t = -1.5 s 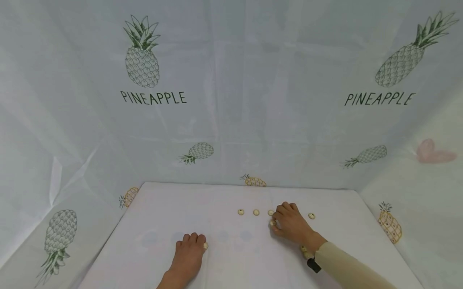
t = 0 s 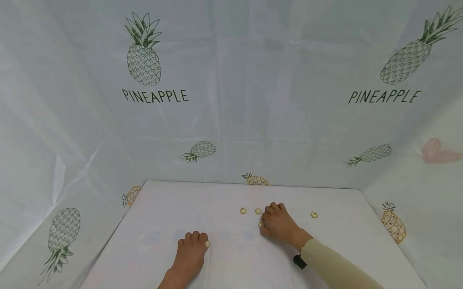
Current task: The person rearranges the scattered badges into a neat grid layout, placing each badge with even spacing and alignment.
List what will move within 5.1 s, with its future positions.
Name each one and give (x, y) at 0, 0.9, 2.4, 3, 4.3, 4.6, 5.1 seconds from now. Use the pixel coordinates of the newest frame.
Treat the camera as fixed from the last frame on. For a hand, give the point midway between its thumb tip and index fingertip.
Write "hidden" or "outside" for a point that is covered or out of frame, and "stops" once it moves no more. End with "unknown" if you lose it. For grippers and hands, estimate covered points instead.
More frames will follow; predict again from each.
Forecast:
round cream badge with dark mark: (314, 214) (314, 214) hidden (312, 216) (294, 215) (283, 217) (269, 218)
right hand: (265, 227) (263, 228) (322, 212) (317, 222) (298, 219) (286, 219) (273, 221)

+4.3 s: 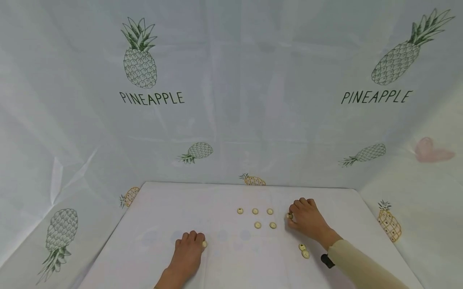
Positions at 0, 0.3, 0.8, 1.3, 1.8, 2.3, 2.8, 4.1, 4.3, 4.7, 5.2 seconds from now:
round cream badge with dark mark: (290, 215) (279, 216) (266, 218) (252, 222) (242, 225) stops
right hand: (295, 219) (283, 219) (270, 221) (256, 225) (246, 227) (244, 228) (243, 228) (245, 224) (257, 223) (294, 224) (307, 239)

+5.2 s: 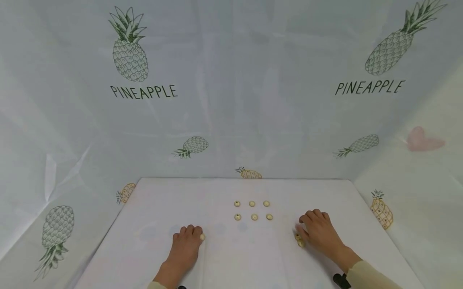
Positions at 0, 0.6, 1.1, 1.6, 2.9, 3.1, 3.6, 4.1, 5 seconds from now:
round cream badge: (301, 243) (300, 242) (299, 247) (301, 247) (285, 235) (280, 233) (273, 230) stops
right hand: (302, 229) (305, 246) (304, 251) (305, 252) (290, 239) (286, 236) (279, 235) (278, 234) (284, 227)

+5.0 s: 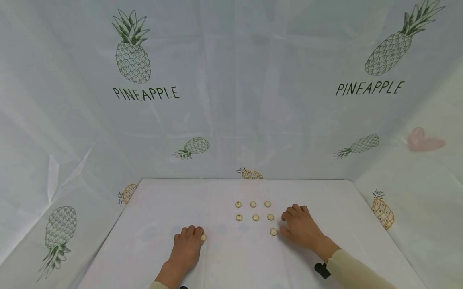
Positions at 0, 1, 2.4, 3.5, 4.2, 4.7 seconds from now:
round cream badge with dark mark: hidden (299, 237) (296, 232) (266, 230) (259, 233) (258, 233)
right hand: (285, 228) (303, 241) (301, 235) (271, 233) (262, 237) (261, 238)

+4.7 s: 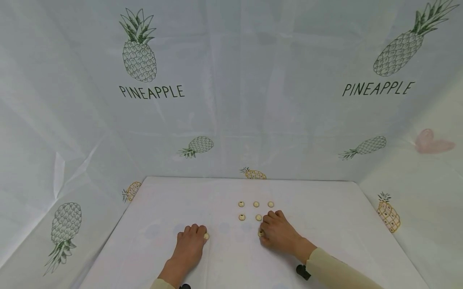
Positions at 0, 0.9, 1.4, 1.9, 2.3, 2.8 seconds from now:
round cream badge: (206, 236) (207, 236) (208, 234) (239, 234) (242, 235) (243, 234)
left hand: (205, 241) (205, 242) (207, 238) (238, 237) (241, 237) (242, 237)

